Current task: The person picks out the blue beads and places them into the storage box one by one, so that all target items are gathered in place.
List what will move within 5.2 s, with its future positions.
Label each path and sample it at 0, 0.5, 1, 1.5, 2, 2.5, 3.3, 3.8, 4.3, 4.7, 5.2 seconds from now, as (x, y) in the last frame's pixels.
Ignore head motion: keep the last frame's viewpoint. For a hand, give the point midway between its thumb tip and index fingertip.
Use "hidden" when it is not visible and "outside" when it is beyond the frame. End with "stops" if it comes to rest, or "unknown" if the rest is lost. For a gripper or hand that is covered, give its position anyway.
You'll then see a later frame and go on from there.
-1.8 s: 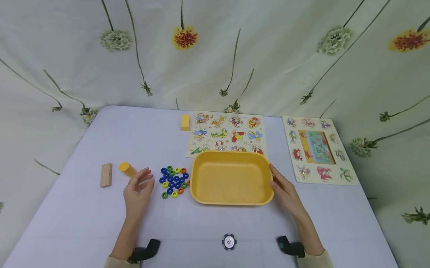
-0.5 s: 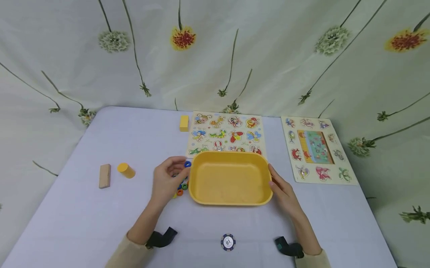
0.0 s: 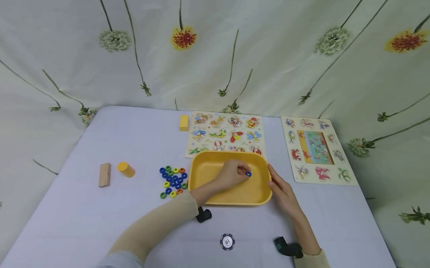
blue ring bead: (162, 170) (162, 170) (162, 170) (162, 170) (162, 170) (162, 170) (170, 158) (237, 166) (245, 176) stops
left hand: (241, 174) (240, 178) (204, 165) (148, 164) (152, 168) (153, 169) (164, 157) (230, 167) (236, 177) (235, 174) (165, 166)

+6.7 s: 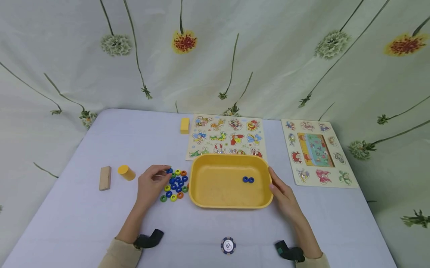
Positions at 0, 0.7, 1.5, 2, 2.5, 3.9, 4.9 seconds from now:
blue ring bead: (169, 170) (238, 171) (239, 176) stops
blue ring bead: (172, 181) (172, 181) (172, 181) (172, 181) (172, 181) (201, 167) (240, 181)
left hand: (165, 171) (230, 172) (230, 174) (170, 166) (160, 174) (195, 167) (231, 181)

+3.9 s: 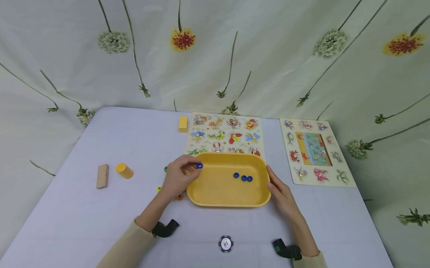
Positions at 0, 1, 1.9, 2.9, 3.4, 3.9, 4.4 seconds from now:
blue ring bead: (200, 165) (238, 180) stops
blue ring bead: (167, 193) (167, 193) (167, 193) (167, 192) (181, 172) (228, 169) (234, 175)
left hand: (193, 166) (230, 179) (163, 176) (161, 192) (176, 172) (221, 170) (226, 176)

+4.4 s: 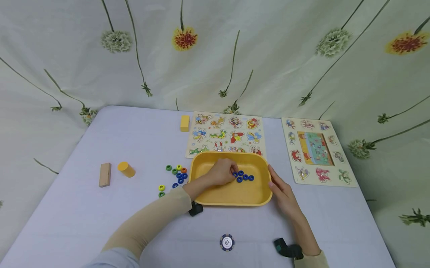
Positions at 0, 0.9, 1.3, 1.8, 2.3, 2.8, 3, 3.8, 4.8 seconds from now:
blue ring bead: (175, 185) (175, 185) (175, 185) (175, 186) (183, 171) (229, 173) (231, 174) stops
left hand: (227, 175) (172, 172) (166, 179) (168, 184) (178, 172) (221, 174) (223, 175) (212, 175) (173, 187)

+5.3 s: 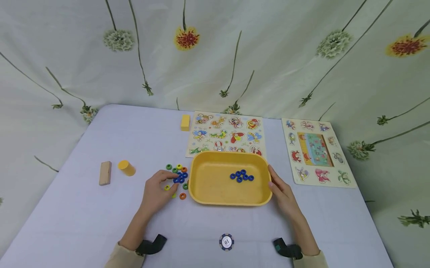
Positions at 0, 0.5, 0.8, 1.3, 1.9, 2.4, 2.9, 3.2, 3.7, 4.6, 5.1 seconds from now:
blue ring bead: (176, 180) (208, 166) (226, 174) (235, 178) stops
blue ring bead: (181, 180) (181, 180) (181, 180) (181, 180) (181, 180) (181, 180) (181, 180) (182, 180) (181, 172) (231, 170) (232, 175)
left hand: (171, 179) (201, 168) (219, 175) (228, 179) (226, 179) (172, 170) (172, 176) (174, 179) (178, 173) (224, 172) (224, 173)

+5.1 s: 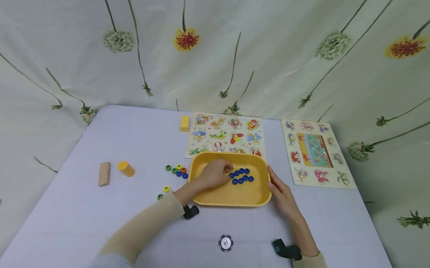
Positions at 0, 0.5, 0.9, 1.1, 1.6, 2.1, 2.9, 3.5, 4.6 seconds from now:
blue ring bead: (179, 174) (179, 174) (179, 174) (179, 174) (179, 174) (185, 161) (227, 169) (229, 175) (228, 176)
left hand: (223, 174) (185, 166) (168, 168) (169, 171) (172, 173) (178, 161) (219, 170) (224, 174) (175, 171)

